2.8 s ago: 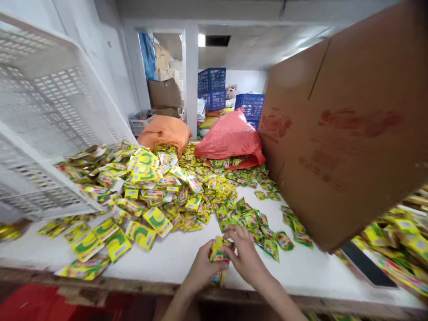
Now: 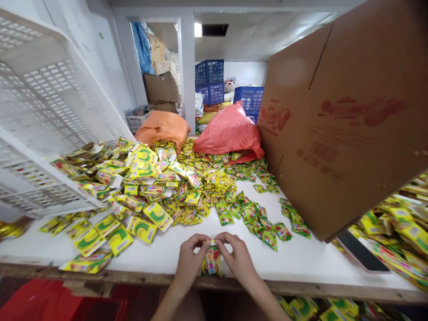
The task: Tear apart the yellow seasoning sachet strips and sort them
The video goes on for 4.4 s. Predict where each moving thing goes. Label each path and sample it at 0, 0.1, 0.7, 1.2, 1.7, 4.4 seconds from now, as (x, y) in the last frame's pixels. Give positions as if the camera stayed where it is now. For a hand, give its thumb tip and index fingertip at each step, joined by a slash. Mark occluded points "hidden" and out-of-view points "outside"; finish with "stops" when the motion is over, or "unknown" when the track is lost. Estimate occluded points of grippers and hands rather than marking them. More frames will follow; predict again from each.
yellow-green seasoning box: (193, 197) (193, 197) (193, 197) (193, 194) (175, 219) (212, 247)
small bunch of yellow and green sachets: hidden hidden hidden hidden (194, 216) (228, 257)
left hand: (210, 242)/(212, 242) (210, 242)/(212, 242) (212, 250)/(214, 242) (200, 198)/(195, 191) (179, 222)/(175, 215) (220, 250)/(216, 250)
right hand: (219, 241)/(215, 244) (218, 241)/(215, 244) (227, 248)/(221, 248) (250, 269)/(246, 267) (193, 217)/(195, 215) (233, 267)/(230, 260)

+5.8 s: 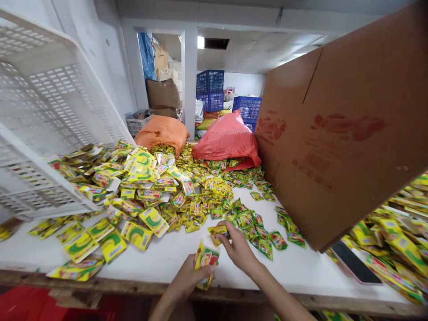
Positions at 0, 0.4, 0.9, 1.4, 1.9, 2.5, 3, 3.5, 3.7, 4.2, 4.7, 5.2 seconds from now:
yellow-green seasoning box: (206, 265) (208, 263) (206, 263) (208, 263) (210, 263) (210, 267) (210, 265) (210, 267) (210, 269) (258, 287) hidden hidden
yellow-green seasoning box: (154, 221) (154, 221) (154, 221) (154, 221) (154, 221) (154, 221) (154, 221) (154, 221) (154, 221) (154, 221) (159, 221) (171, 233)
small bunch of yellow and green sachets: (218, 233) (216, 235) (218, 236) (216, 242) (213, 245) hidden hidden hidden hidden hidden hidden hidden
left hand: (215, 267)/(213, 269) (215, 262)/(214, 265) (213, 263)/(212, 266) (214, 263)/(214, 266) (215, 260)/(214, 250) (214, 257)/(211, 249) (209, 254)/(209, 247) (210, 252)/(213, 251) (209, 253)/(213, 250) (182, 245)/(182, 229) (154, 227)/(166, 215) (182, 235)/(182, 229)
right hand: (219, 236)/(217, 232) (217, 239)/(216, 236) (219, 236)/(217, 231) (219, 247)/(214, 244) (213, 244)/(209, 241) (220, 252)/(220, 245) (219, 248)/(215, 242) (215, 252)/(213, 253) (217, 253)/(214, 254) (255, 270)/(251, 268) (210, 236)/(209, 241) (208, 237)/(209, 235)

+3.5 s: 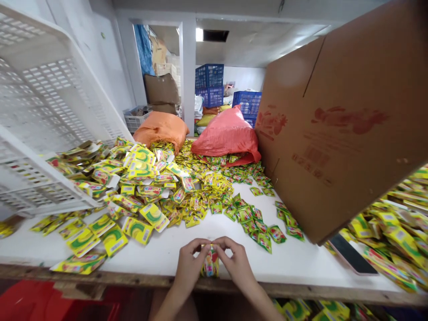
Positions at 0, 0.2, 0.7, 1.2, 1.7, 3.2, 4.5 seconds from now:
yellow-green seasoning box: (210, 260) (210, 262) (257, 279) hidden hidden hidden hidden
yellow-green seasoning box: (154, 217) (154, 217) (154, 217) (159, 217) (172, 228) (207, 260) (209, 255)
small bunch of yellow and green sachets: hidden hidden hidden hidden (204, 238) (223, 240) (213, 240)
left hand: (210, 246)/(212, 245) (209, 247)/(212, 245) (182, 240)/(181, 225) (155, 223)/(166, 211) (182, 231)/(182, 224) (217, 254)/(220, 251) (219, 257)/(217, 258)
right hand: (215, 246)/(212, 247) (216, 247)/(213, 248) (254, 263)/(250, 261) (210, 231)/(209, 236) (208, 232)/(208, 230) (217, 243)/(218, 247) (222, 243)/(212, 241)

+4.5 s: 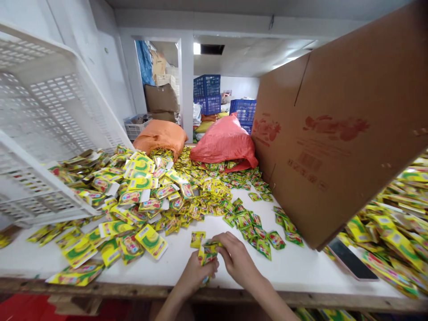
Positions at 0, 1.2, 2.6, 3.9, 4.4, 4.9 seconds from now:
yellow-green seasoning box: (207, 262) (205, 265) (201, 267) (284, 298) hidden hidden
yellow-green seasoning box: (152, 241) (152, 241) (152, 241) (146, 237) (171, 246) (171, 238)
left hand: (218, 264)/(215, 265) (214, 261)/(213, 245) (202, 255)/(202, 244) (154, 252)/(174, 236) (172, 246)/(176, 233) (173, 244)/(172, 223)
right hand: (220, 250)/(210, 248) (209, 253)/(207, 251) (210, 249)/(208, 241) (269, 273)/(268, 274) (222, 230)/(219, 227) (239, 221)/(242, 219)

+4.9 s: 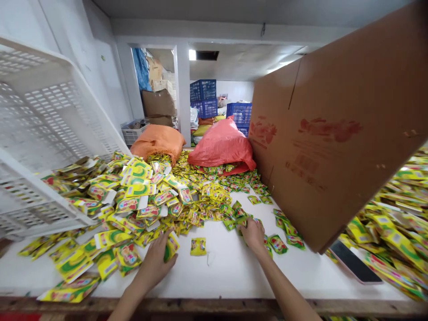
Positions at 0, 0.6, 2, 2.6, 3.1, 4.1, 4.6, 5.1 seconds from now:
yellow-green seasoning box: (171, 246) (177, 267) (190, 283) (196, 281) (206, 277) (202, 278) (205, 276) (207, 275)
small yellow sachet: (198, 247) (192, 249) (207, 249) (204, 257) (208, 254) hidden hidden hidden
small green sachet: (243, 222) (199, 242) (208, 244) (210, 253) (212, 251) hidden hidden hidden
left hand: (172, 252)/(172, 230) (187, 250)/(190, 243) (203, 263)/(201, 252) (216, 275)/(215, 270) (220, 271)/(218, 261) (214, 266)/(215, 256) (212, 265)/(212, 257) (207, 268)/(203, 256)
right hand: (240, 225)/(243, 223) (198, 244)/(200, 243) (208, 245)/(211, 248) (209, 259)/(210, 263) (215, 250)/(212, 248) (207, 266)/(206, 261) unknown

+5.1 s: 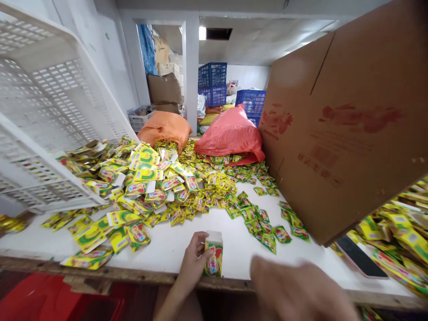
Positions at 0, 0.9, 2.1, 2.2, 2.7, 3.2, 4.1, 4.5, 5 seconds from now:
yellow-green seasoning box: (137, 235) (137, 235) (137, 231) (151, 228) (156, 241) (182, 242) (223, 256) stops
small bunch of yellow and green sachets: hidden hidden hidden hidden hidden (276, 242) (245, 232) (236, 238) (230, 244)
left hand: (212, 251)/(209, 240) (211, 247)/(214, 245) (146, 233)/(138, 226) (154, 240)/(156, 227) (155, 248)/(147, 238) (186, 243)/(182, 233) (234, 263)/(229, 261) (232, 264)/(227, 261) (232, 268)/(228, 263)
right hand: (244, 245)/(242, 247) (220, 247)/(214, 245) unknown

